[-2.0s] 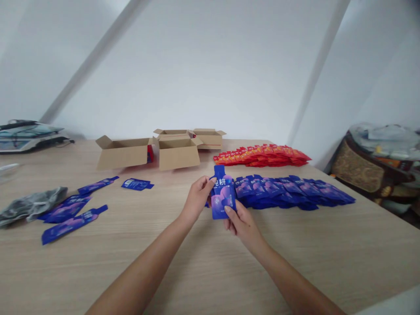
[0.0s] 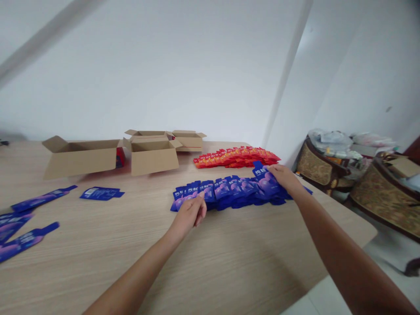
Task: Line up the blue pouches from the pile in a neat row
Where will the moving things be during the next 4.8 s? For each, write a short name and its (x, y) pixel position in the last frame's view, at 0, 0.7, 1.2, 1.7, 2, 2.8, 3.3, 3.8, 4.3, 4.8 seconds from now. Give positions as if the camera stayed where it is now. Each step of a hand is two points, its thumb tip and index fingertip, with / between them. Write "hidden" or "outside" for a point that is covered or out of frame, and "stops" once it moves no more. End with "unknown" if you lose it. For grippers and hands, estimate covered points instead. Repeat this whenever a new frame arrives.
blue spouted pouch: (100, 193) (91, 197) (125, 195) (137, 204) (194, 213) (224, 194) (283, 181) hidden hidden hidden
blue spouted pouch: (22, 243) (22, 243) (22, 243) (22, 243) (22, 243) (22, 243) (22, 243) (22, 243) (0, 250) (139, 226)
blue spouted pouch: (9, 225) (9, 225) (9, 225) (9, 225) (9, 225) (9, 225) (9, 225) (9, 225) outside (145, 199)
left hand: (203, 192)/(204, 217) (117, 197)/(116, 193) (138, 200)/(127, 192) (141, 200)/(140, 207) (196, 194)/(192, 204) (221, 213)/(217, 229) (198, 191)/(204, 211) (122, 205)/(125, 210) (55, 224)/(36, 221) (154, 218)/(148, 203)
right hand: (267, 168)/(266, 176) (260, 178)/(264, 183) (222, 194)/(222, 196) (212, 205)/(211, 205) (205, 206)/(203, 211) (231, 197)/(228, 205) (285, 177)/(286, 174) unknown

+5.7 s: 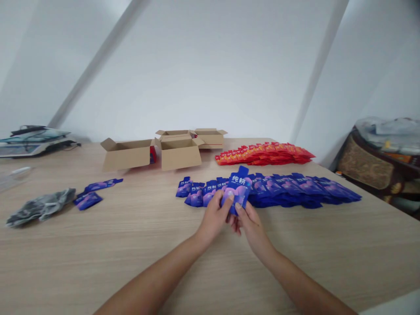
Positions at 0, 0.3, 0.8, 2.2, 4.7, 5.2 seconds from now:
blue spouted pouch: (236, 192) (239, 193) (256, 194) (301, 183) hidden hidden
left hand: (234, 197)/(231, 203) (241, 205)/(238, 209) (251, 215)/(249, 226) (178, 176)/(175, 181) (101, 197)/(92, 192) (121, 188)/(114, 186)
right hand: (236, 205)/(231, 208) (243, 203)/(240, 213) (253, 199)/(249, 211) (301, 181)/(300, 184) unknown

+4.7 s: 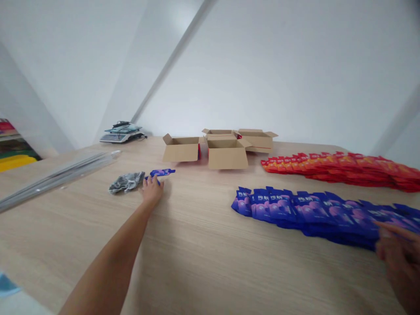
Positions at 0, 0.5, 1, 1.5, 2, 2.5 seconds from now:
blue spouted pouch: (151, 182) (154, 180) (162, 213) (270, 257) (271, 250) (271, 250)
blue spouted pouch: (161, 172) (164, 171) (184, 197) outside outside (376, 251)
left hand: (163, 181)/(157, 176) (176, 176)/(170, 173) (187, 218)/(187, 204) outside/(332, 310) (354, 301)/(346, 307) outside/(403, 303)

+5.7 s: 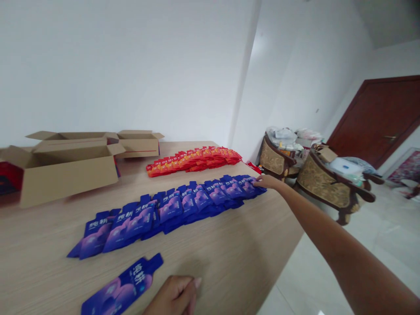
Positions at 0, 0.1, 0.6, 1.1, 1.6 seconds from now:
blue spouted pouch: (120, 292) (120, 292) (125, 295) (138, 297) (180, 236)
left hand: (204, 278)/outside (199, 272)/(189, 310) (111, 297)/(116, 283) (136, 300)/(139, 284) (177, 264)/(174, 253)
right hand: (253, 184)/(256, 182) (252, 185)/(254, 182) (254, 185)/(254, 183) (232, 207)/(227, 204) (179, 257)/(177, 259)

